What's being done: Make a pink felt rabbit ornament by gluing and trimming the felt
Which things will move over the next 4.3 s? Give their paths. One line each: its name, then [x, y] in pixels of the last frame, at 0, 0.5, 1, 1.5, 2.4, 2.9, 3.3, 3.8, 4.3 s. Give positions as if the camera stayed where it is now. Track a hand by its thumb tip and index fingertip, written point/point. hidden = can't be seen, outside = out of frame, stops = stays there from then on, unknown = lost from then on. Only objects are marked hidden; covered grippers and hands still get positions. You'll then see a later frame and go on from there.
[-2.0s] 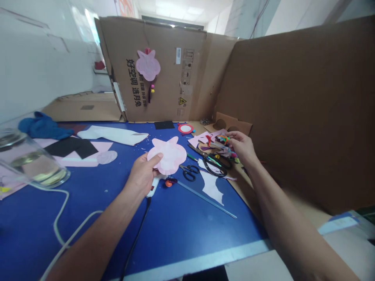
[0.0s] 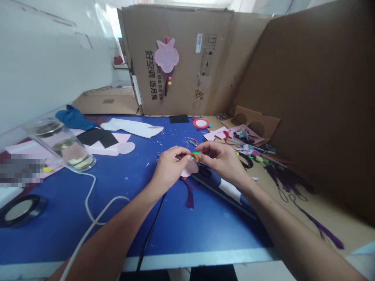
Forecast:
green pipe cleaner: [196, 155] [201, 153] [203, 150] [200, 157] [182, 151] [182, 146] stops
orange pipe cleaner: [195, 158] [196, 157] [194, 157] [192, 170] [193, 160] [193, 157] stops
left hand: [190, 157]/[192, 155] [193, 157]/[190, 159] [189, 158]/[188, 159] [196, 156]/[196, 159] [189, 150]/[183, 151] [192, 148]/[184, 151] [196, 153]/[191, 159] [194, 151]/[188, 156] [195, 153]/[188, 159]
right hand: [199, 156]/[196, 152] [206, 153]/[205, 148] [212, 147]/[211, 143] [204, 155]/[200, 150] [191, 165]/[195, 170] [190, 162]/[194, 168] [190, 160]/[193, 170] [192, 156]/[193, 161] [190, 161]/[193, 165]

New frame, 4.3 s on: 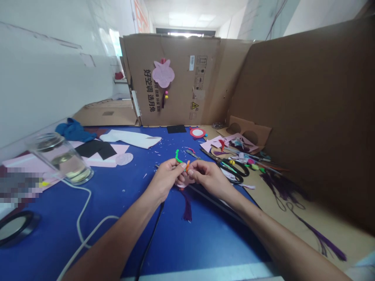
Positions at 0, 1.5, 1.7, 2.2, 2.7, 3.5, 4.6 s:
green pipe cleaner: [178, 158] [175, 163] [176, 164] [202, 191] [171, 166] [178, 160] [188, 164]
orange pipe cleaner: [187, 167] [189, 166] [190, 165] [202, 168] hidden hidden hidden
left hand: [192, 163]/[185, 170] [195, 170]/[189, 172] [194, 171]/[190, 177] [204, 187]/[202, 195] [195, 166]/[189, 174] [185, 156]/[185, 161] [190, 163]/[189, 169]
right hand: [187, 171]/[190, 176] [190, 165]/[190, 170] [191, 164]/[192, 171] [198, 157]/[201, 163] [211, 151]/[208, 150] [192, 169]/[194, 173] [194, 165]/[197, 171]

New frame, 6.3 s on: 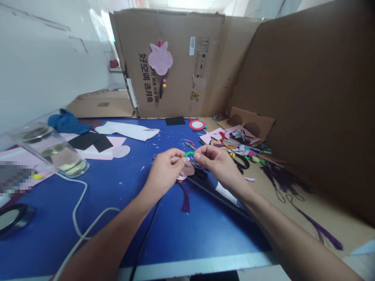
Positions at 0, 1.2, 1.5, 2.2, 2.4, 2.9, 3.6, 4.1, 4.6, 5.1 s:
green pipe cleaner: [189, 155] [191, 156] [189, 156] [193, 153] [193, 155] [194, 158] [198, 155] [194, 150] [185, 155] [185, 155]
left hand: [188, 160]/[186, 158] [190, 154]/[186, 161] [187, 155]/[184, 160] [190, 159]/[186, 163] [190, 163]/[187, 166] [192, 164]/[188, 168] [192, 162]/[189, 167] [191, 158]/[188, 161] stops
right hand: [192, 154]/[195, 159] [194, 154]/[197, 160] [192, 157]/[195, 161] [197, 153]/[200, 158] [197, 154]/[199, 159] [200, 155]/[203, 158] [195, 157]/[196, 161] [201, 150]/[203, 155] [192, 156]/[194, 161] [191, 157]/[195, 162]

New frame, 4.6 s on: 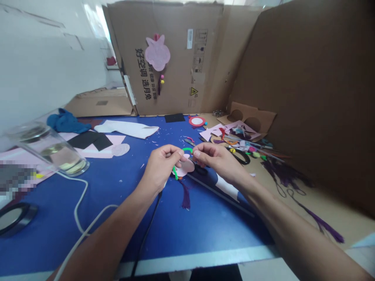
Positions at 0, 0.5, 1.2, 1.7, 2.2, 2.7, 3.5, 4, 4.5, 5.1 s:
green pipe cleaner: [184, 151] [184, 152] [185, 155] [185, 153] [186, 154] [188, 155] [190, 157] [191, 158] [189, 163] [191, 160]
left hand: [186, 152]/[184, 157] [187, 152]/[186, 156] [187, 153]/[185, 157] [187, 155]/[186, 158] [186, 155]/[185, 158] [190, 159]/[188, 161] [192, 159]/[191, 162] [191, 160]/[190, 164] [191, 160]/[191, 165] [194, 161]/[192, 166]
right hand: [191, 153]/[193, 158] [190, 153]/[194, 159] [190, 162]/[193, 165] [191, 157]/[195, 160] [187, 159]/[192, 163] [191, 156]/[194, 161] stops

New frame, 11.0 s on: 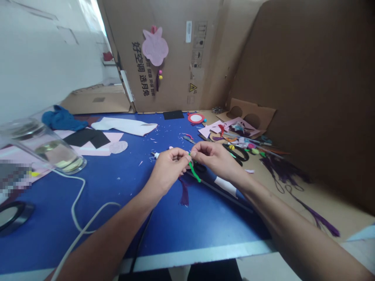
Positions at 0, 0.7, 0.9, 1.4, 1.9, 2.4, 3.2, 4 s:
green pipe cleaner: [192, 164] [188, 150] [188, 151] [186, 152] [185, 149] stops
left hand: [193, 157]/[190, 161] [186, 147]/[184, 156] [185, 151]/[184, 157] [183, 150]/[183, 155] [189, 154]/[185, 159] [188, 154]/[185, 158] [187, 153]/[184, 157] [188, 153]/[186, 153]
right hand: [190, 153]/[193, 158] [197, 150]/[196, 155] [195, 151]/[194, 155] [188, 152]/[190, 156] [188, 150]/[190, 155] [186, 154]/[190, 159] stops

